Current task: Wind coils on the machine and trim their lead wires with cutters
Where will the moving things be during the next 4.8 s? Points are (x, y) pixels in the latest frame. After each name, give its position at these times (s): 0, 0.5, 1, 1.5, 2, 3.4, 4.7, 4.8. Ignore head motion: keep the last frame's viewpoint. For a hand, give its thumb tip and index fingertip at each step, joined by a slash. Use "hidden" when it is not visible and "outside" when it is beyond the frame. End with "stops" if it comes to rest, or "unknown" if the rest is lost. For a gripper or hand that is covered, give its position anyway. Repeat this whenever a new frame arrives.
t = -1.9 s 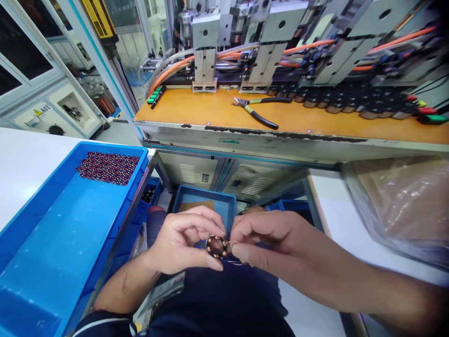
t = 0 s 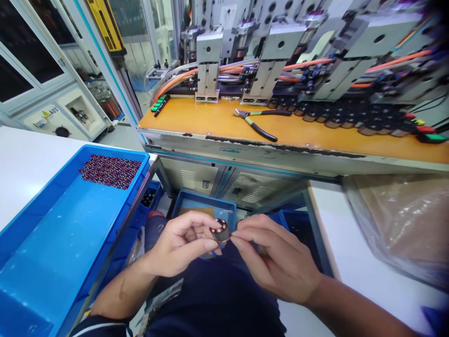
copper-wound stator coil: (221, 232) (222, 242) (221, 229) (227, 242) (225, 236) (218, 231) (220, 224) (219, 227)
left hand: (216, 247)/(220, 229) (211, 262)/(218, 229) (220, 261)/(205, 239) (221, 238)/(228, 239) (208, 256)/(198, 229) (223, 251)/(201, 235) (228, 246)/(225, 215) (229, 245)/(227, 216)
right hand: (238, 234)/(232, 240) (239, 244)/(236, 249) (238, 227)/(235, 233) (240, 243)/(239, 249) (243, 238)/(239, 241) (240, 228)/(233, 236) (227, 232)/(222, 230) (226, 234)/(221, 233)

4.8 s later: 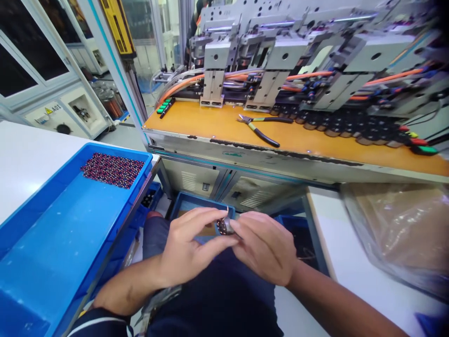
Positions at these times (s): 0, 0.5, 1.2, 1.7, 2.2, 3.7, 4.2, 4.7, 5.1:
copper-wound stator coil: (224, 227) (220, 225) (218, 233) (206, 219) (191, 211) (199, 211) (201, 212) (199, 218) (200, 221)
green and black wire cutters: (258, 125) (258, 125) (258, 125) (258, 125) (257, 131) (229, 249) (231, 247) (241, 254) (236, 254)
left hand: (234, 244)/(233, 216) (226, 242)/(228, 221) (218, 243)/(225, 232) (202, 227)/(209, 218) (191, 219)/(196, 209) (197, 221)/(202, 212) (198, 222)/(204, 214) (199, 231)/(181, 216) (198, 233)/(185, 219)
right hand: (231, 234)/(227, 232) (236, 232)/(232, 235) (238, 228)/(237, 240) (238, 133)/(243, 116) (251, 141)/(257, 134) (234, 277)/(219, 231) (234, 274)/(219, 234) (254, 289)/(237, 239) (250, 291)/(232, 239)

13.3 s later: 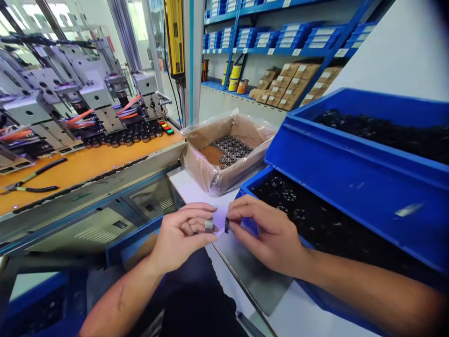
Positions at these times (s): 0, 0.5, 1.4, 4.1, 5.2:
silver metal stator core: (209, 226) (213, 226) (216, 228) (193, 210) (218, 233)
black plastic end cap: (227, 226) (225, 225) (223, 229) (198, 211) (213, 232)
black plastic end cap: hidden hidden hidden (305, 151) (225, 234)
left hand: (218, 243)/(214, 220) (221, 243)/(217, 221) (226, 245)/(222, 218) (203, 226)/(195, 202) (229, 251)/(225, 222)
right hand: (234, 222)/(227, 224) (231, 222)/(224, 222) (230, 235)/(222, 224) (276, 175)/(280, 172) (233, 234)/(226, 230)

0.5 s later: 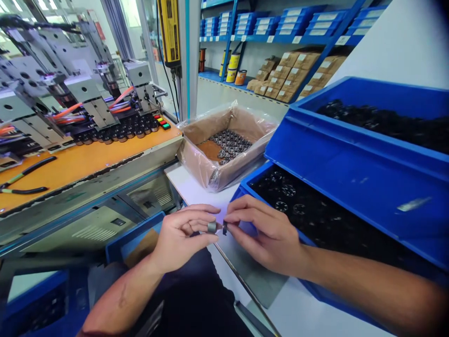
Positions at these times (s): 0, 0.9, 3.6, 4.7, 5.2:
silver metal stator core: (212, 227) (216, 230) (191, 211) (218, 234) (226, 236)
black plastic end cap: (224, 227) (223, 232) (197, 212) (213, 234) (224, 242)
black plastic end cap: hidden hidden (312, 147) (225, 236) (228, 231)
left hand: (221, 245)/(216, 223) (227, 247)/(221, 219) (202, 228)/(193, 203) (230, 254)/(225, 223) (239, 257)/(228, 223)
right hand: (231, 223)/(224, 224) (230, 237)/(223, 227) (280, 173)/(284, 169) (234, 236)/(226, 233) (239, 240)/(230, 236)

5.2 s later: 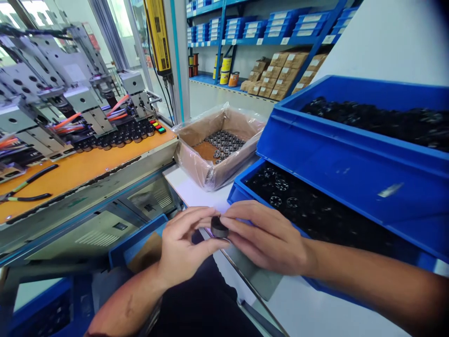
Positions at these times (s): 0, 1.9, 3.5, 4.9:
silver metal stator core: (218, 227) (85, 169) hidden hidden
left hand: (231, 246)/(220, 216) (95, 166)/(92, 167) unknown
right hand: (231, 231)/(221, 226) (224, 221)/(216, 212) (270, 195)/(267, 203) (215, 233)/(214, 234)

